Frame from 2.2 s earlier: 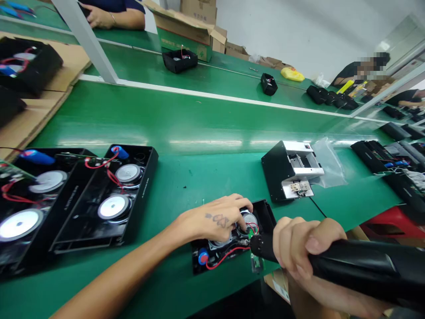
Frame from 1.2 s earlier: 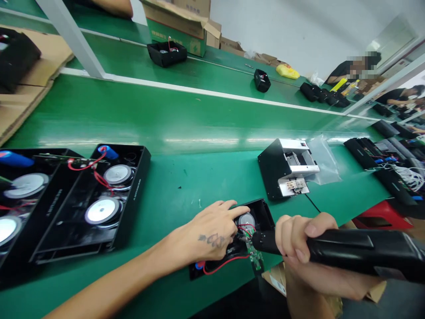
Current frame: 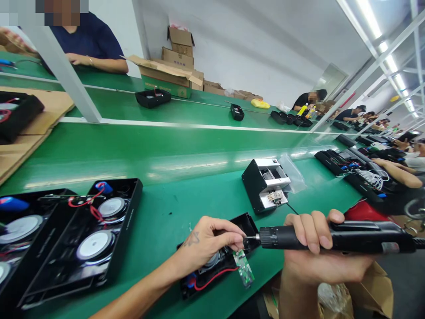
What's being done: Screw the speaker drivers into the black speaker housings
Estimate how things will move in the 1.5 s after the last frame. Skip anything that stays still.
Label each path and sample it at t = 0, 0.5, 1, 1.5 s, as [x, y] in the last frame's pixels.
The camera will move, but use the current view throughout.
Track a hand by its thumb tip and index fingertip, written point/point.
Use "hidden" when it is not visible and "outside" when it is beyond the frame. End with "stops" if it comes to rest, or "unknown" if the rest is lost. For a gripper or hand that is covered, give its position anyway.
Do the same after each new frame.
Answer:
black electric screwdriver: [335, 237] [354, 240] [352, 240] [344, 241]
left hand: [245, 239]/[246, 242] [239, 229]/[238, 232] [241, 232]/[240, 233] [234, 252]/[238, 222]
right hand: [403, 260]/[337, 223] [407, 244]/[362, 224] [409, 252]/[359, 226] [417, 259]/[348, 228]

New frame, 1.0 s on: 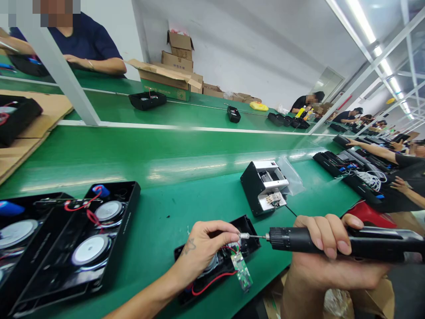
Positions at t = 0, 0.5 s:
left hand: [239, 235]/[238, 237] [232, 256]/[236, 225]
right hand: [403, 254]/[355, 228] [412, 261]/[344, 231]

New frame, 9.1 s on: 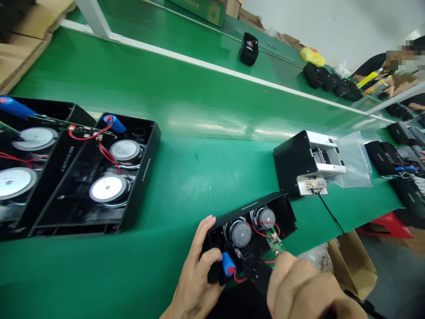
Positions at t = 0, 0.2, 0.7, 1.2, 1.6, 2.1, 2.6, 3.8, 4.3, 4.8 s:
black electric screwdriver: [299, 301] [296, 301] [322, 296] [373, 287] outside [333, 222] [325, 225] [311, 229] [294, 215] [321, 219]
black speaker housing with two drivers: [250, 237] [249, 236] [249, 236] [247, 231] stops
left hand: [219, 257]/[220, 258] [221, 257]/[220, 259] [217, 257]/[219, 261] [223, 253]/[217, 249] [221, 251]/[215, 245] [221, 254]/[216, 248] [222, 254]/[215, 248] [223, 252]/[214, 245] [221, 250]/[212, 244] [221, 251]/[214, 246]
right hand: [291, 263]/[291, 262] [297, 268]/[291, 288] unknown

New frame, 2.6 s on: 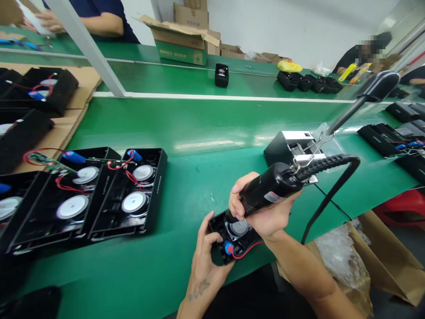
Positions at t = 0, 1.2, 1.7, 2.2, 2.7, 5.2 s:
black electric screwdriver: [264, 191] [256, 194] [246, 188] [260, 187] [265, 187] [391, 116]
right hand: [308, 187]/[237, 193] [288, 192]/[229, 200] [282, 183]/[214, 186] [302, 182]/[233, 194] [306, 183]/[238, 196] [423, 121]/[359, 96]

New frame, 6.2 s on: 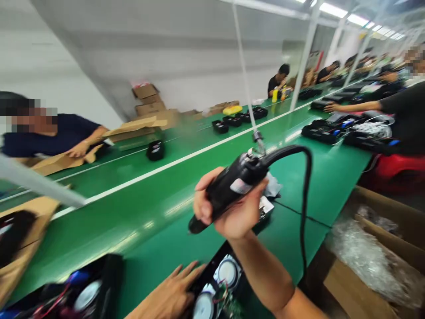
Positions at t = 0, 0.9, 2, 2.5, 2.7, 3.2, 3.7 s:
black electric screwdriver: [231, 186] [227, 191] [217, 200] [223, 197] [225, 196] [230, 194] [225, 202]
black speaker housing with two drivers: hidden [218, 305] [217, 304] [225, 302] [223, 308] [206, 317] [206, 317]
right hand: [269, 180]/[202, 190] [262, 166]/[199, 199] [234, 167]/[204, 200] unknown

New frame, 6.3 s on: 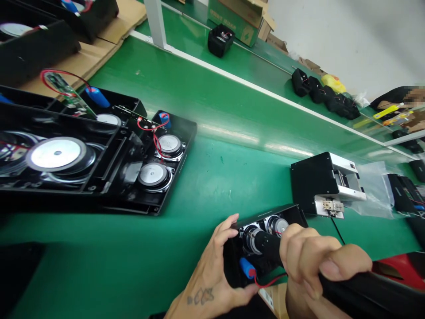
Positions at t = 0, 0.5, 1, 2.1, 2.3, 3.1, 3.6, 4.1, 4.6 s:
black electric screwdriver: [352, 284] [332, 286] hidden [397, 218] [374, 208] stops
black speaker housing with two drivers: [267, 245] [266, 245] [263, 242] [251, 226] [251, 226] [252, 222] [257, 224] [255, 221] [257, 223]
small green circuit board: [271, 249] [271, 249] [271, 249] [271, 249] [271, 249] [275, 224] [270, 230] [268, 217] [270, 215]
left hand: [255, 285]/[238, 232] [256, 280]/[239, 233] [245, 273]/[238, 232] [256, 243]/[264, 235] [236, 251]/[248, 249] [253, 238]/[255, 231] [248, 226]/[262, 227] [264, 230]/[276, 203] [276, 224]/[271, 216]
right hand: [339, 283]/[328, 291] [321, 284]/[303, 293] unknown

